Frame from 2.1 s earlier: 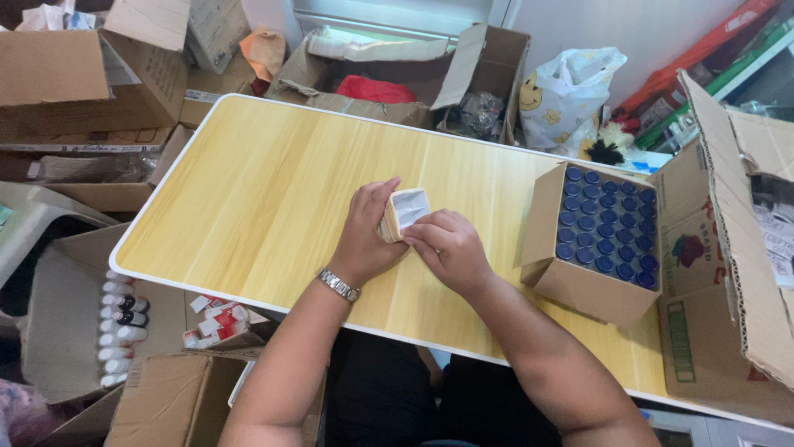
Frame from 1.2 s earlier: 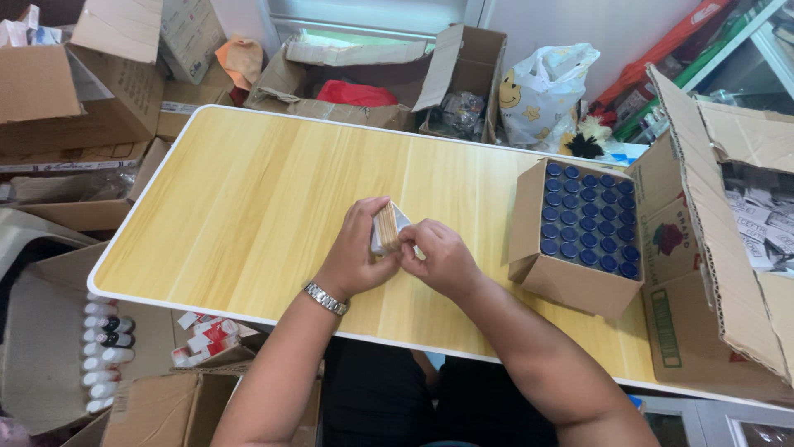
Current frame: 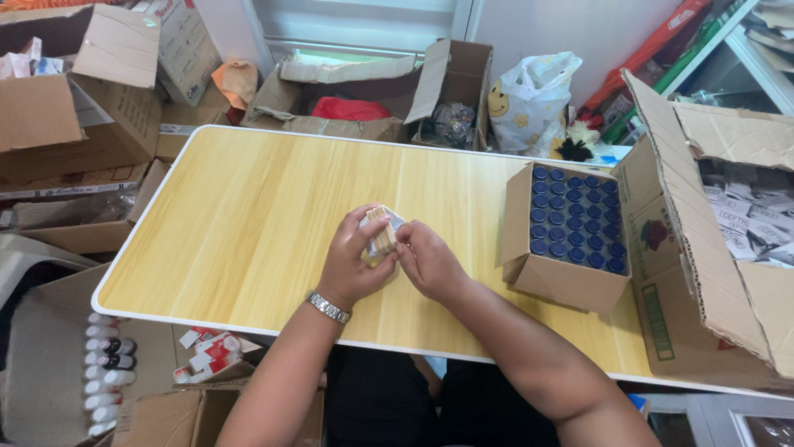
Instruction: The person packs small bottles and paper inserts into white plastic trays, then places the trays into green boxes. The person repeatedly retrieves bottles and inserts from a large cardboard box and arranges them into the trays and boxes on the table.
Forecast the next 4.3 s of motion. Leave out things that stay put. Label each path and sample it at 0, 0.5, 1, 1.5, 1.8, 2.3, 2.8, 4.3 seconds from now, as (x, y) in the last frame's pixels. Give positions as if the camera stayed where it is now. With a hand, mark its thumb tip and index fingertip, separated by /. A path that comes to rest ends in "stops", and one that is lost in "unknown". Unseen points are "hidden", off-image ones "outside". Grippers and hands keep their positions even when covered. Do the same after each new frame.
stack of white plastic trays: (381, 232) (387, 237) (393, 237) (397, 230) (394, 228) (393, 234) (388, 235) (352, 211)
single white plastic tray: hidden hidden hidden hidden hidden hidden (419, 230) (429, 251)
large ROSE brand cardboard box: (710, 236) (710, 236) (710, 236) (710, 236) (710, 236) (710, 236) (710, 236) (762, 233)
left hand: (397, 252)/(387, 217) (398, 254)/(389, 228) (406, 258)/(391, 233) (408, 266)/(402, 264) (410, 264)/(404, 258) (416, 261)/(410, 248) (404, 261)/(404, 234) (401, 258)/(452, 226)
right hand: (401, 246)/(402, 237) (407, 235)/(409, 232) (416, 228)/(417, 225) (406, 247)/(411, 241) (411, 238)/(409, 238) (416, 229)/(415, 234) (436, 212)/(433, 224) (750, 290)/(776, 251)

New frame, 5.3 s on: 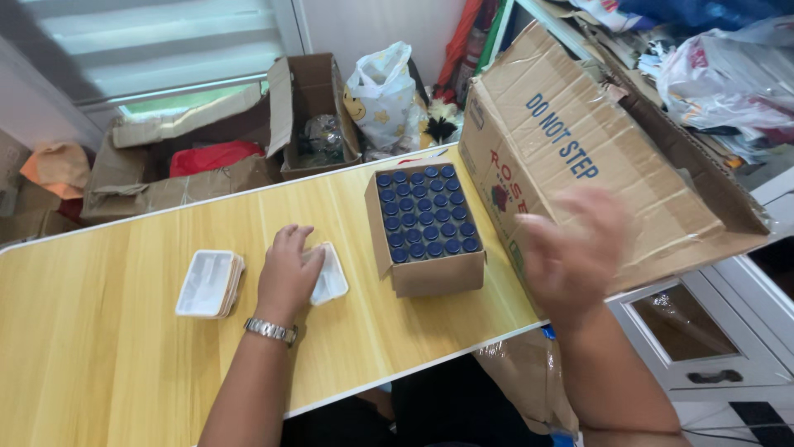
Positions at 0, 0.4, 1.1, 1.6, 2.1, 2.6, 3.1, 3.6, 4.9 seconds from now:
single white plastic tray: (326, 274) (337, 273) (333, 270) (318, 273) (317, 266) (313, 265) (311, 272) (319, 279) (319, 285)
glass vial with blue cap: hidden hidden (350, 219) (309, 259) (310, 256) (304, 272) (305, 279) (310, 286) (312, 294)
large ROSE brand cardboard box: (595, 168) (595, 168) (595, 168) (595, 168) (595, 168) (595, 168) (595, 168) (595, 168) (604, 183)
left hand: (323, 248)/(310, 225) (325, 255)/(322, 243) (316, 252)/(316, 238) (306, 247)/(299, 232) (292, 238)/(300, 225) (291, 241)/(297, 228) (294, 243)/(297, 236) (308, 256)/(301, 251) (532, 282)/(572, 269)
right hand: (530, 218)/(535, 213) (440, 256)/(440, 242) (373, 205)/(360, 185) (320, 240)/(309, 230) (318, 230)/(319, 224) (304, 259)/(309, 253) (308, 286)/(299, 264) (629, 278)/(671, 259) (784, 266)/(759, 244)

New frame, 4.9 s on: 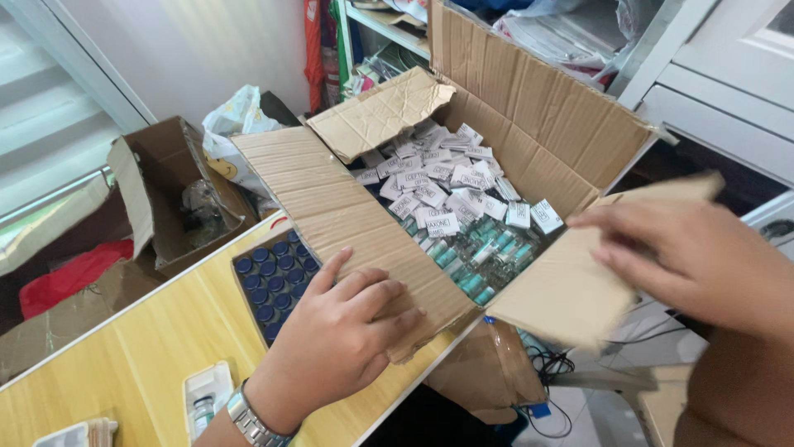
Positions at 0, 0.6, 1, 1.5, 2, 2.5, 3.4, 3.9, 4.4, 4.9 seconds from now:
single white plastic tray: (208, 400) (208, 400) (208, 400) (220, 389) (216, 395) (217, 397) (209, 387) (222, 370) stops
glass vial with blue cap: (203, 415) (203, 415) (203, 415) (208, 395) (214, 413) (217, 415) (211, 399) (221, 388) stops
glass ampoule with teal label: hidden hidden (502, 225) outside (227, 390) (230, 384) (215, 378) (236, 361) stops
left hand: (385, 341)/(417, 315) (287, 359)/(283, 315) (171, 373)/(148, 385) (225, 373)/(204, 356) (203, 373)/(204, 361) (202, 373)/(202, 359) (199, 371)/(176, 373) outside outside outside
right hand: (588, 250)/(574, 228) (506, 269)/(480, 256) (514, 230)/(508, 217) outside/(264, 422) (229, 404)/(233, 384) (237, 387)/(246, 381) outside/(316, 433) outside outside outside

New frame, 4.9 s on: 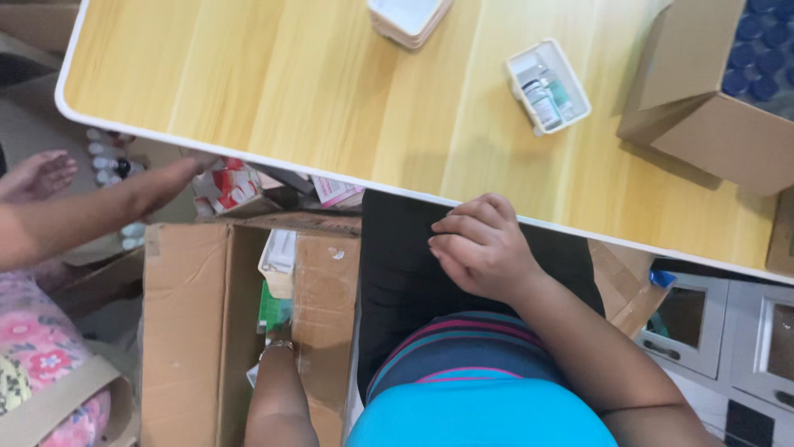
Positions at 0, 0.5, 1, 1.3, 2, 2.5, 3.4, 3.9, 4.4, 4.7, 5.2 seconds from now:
green and white medicine box: hidden hidden (554, 147) (618, 133) (601, 141) (609, 151) (567, 114) (567, 118) (578, 125) (576, 125) (581, 113)
left hand: (301, 313)/(289, 303) (249, 322)/(237, 305) (526, 181)/(502, 130) (573, 174)/(608, 128) (534, 160)/(482, 75) (566, 158)/(562, 113) (532, 117)/(503, 74) (536, 122)/(513, 73) (549, 131)/(533, 91) (543, 142)/(530, 95) (537, 129)/(548, 77)
right hand: (436, 248)/(438, 245) (455, 258)/(457, 248) (615, 196)/(652, 126) (563, 209)/(639, 100) (570, 208)/(672, 134) (605, 166)/(651, 122) (599, 82)/(599, 67) (601, 101)/(608, 90) (606, 116)/(618, 108) (610, 110)/(617, 102) (610, 111)/(619, 104)

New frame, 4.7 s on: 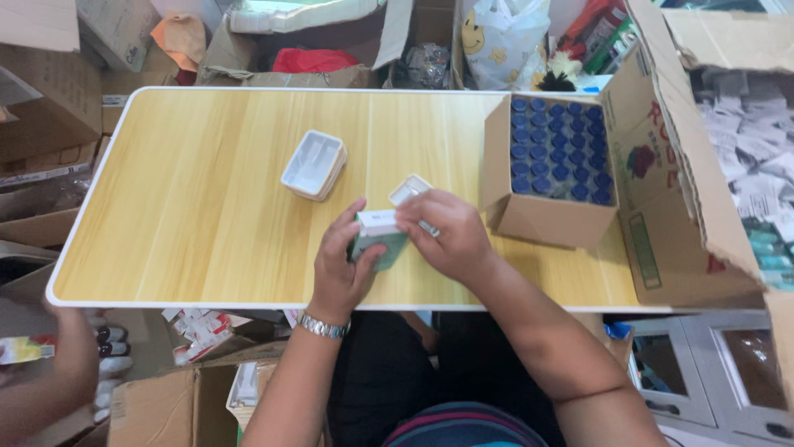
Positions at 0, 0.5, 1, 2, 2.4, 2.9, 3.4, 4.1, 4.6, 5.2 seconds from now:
single white plastic tray: (413, 196) (413, 196) (413, 196) (417, 215) (420, 213) (435, 207) (435, 207) (435, 207) (435, 207) (426, 212)
glass vial with blue cap: hidden hidden hidden hidden (414, 223) (429, 210) (429, 210) (429, 210) hidden hidden
green and white medicine box: (378, 237) (382, 229) (380, 246) (397, 263) (362, 249) (376, 249) (375, 232) (356, 229) (362, 229) (376, 233)
folded white paper insert: hidden hidden hidden hidden hidden hidden hidden outside (437, 220) (425, 210)
left hand: (385, 248)/(355, 224) (387, 239)/(366, 211) (380, 243)/(358, 226) (391, 289)/(387, 243) (369, 232)/(364, 217) (387, 256)/(374, 222) (370, 260)/(371, 213) (415, 248)/(405, 180) (408, 254)/(376, 189) (369, 263)/(383, 221)
right hand: (403, 223)/(405, 218) (401, 224)/(403, 219) (399, 251)/(388, 224) (398, 213)/(405, 186) (400, 196)/(419, 185) (398, 258)/(394, 214) outside outside (444, 218)/(435, 194) (423, 216)/(428, 175)

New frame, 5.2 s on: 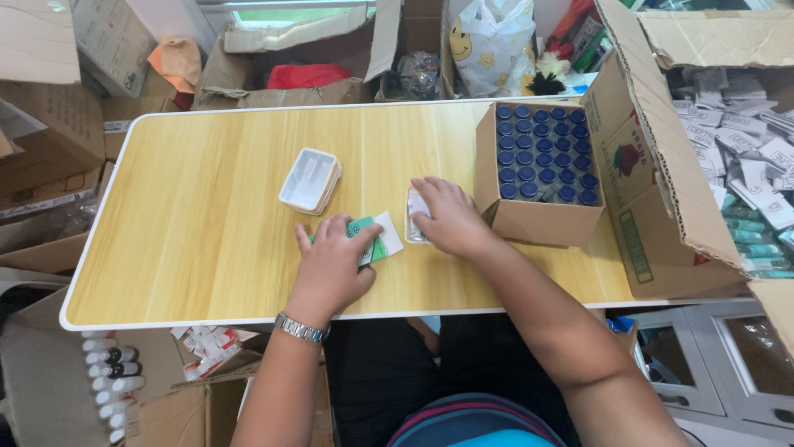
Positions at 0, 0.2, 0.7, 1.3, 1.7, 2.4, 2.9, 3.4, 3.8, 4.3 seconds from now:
single white plastic tray: (419, 216) (423, 232) (397, 215) (394, 207) hidden hidden hidden hidden hidden hidden
green and white medicine box: (370, 241) (371, 242) (364, 245) (384, 234) (381, 211) (379, 225) (382, 226) (392, 227) (394, 229) (385, 231)
folded white paper insert: (418, 214) (422, 224) (401, 208) (398, 206) hidden hidden hidden hidden hidden hidden
left hand: (365, 270)/(376, 228) (368, 272)/(380, 227) (362, 274)/(349, 215) (396, 252)/(367, 206) (398, 216)/(358, 187) (394, 236)/(356, 209) (397, 237)/(370, 213) (398, 236)/(382, 220) (398, 238)/(387, 224) (393, 246)/(372, 236)
right hand: (417, 219)/(418, 179) (411, 232)/(423, 194) (393, 200)/(405, 184) (381, 211)/(395, 190) (379, 234)/(380, 196) (396, 222)/(389, 208) (397, 224)/(393, 218) (397, 234)/(396, 220) (392, 238)/(401, 227) (389, 239)/(401, 216)

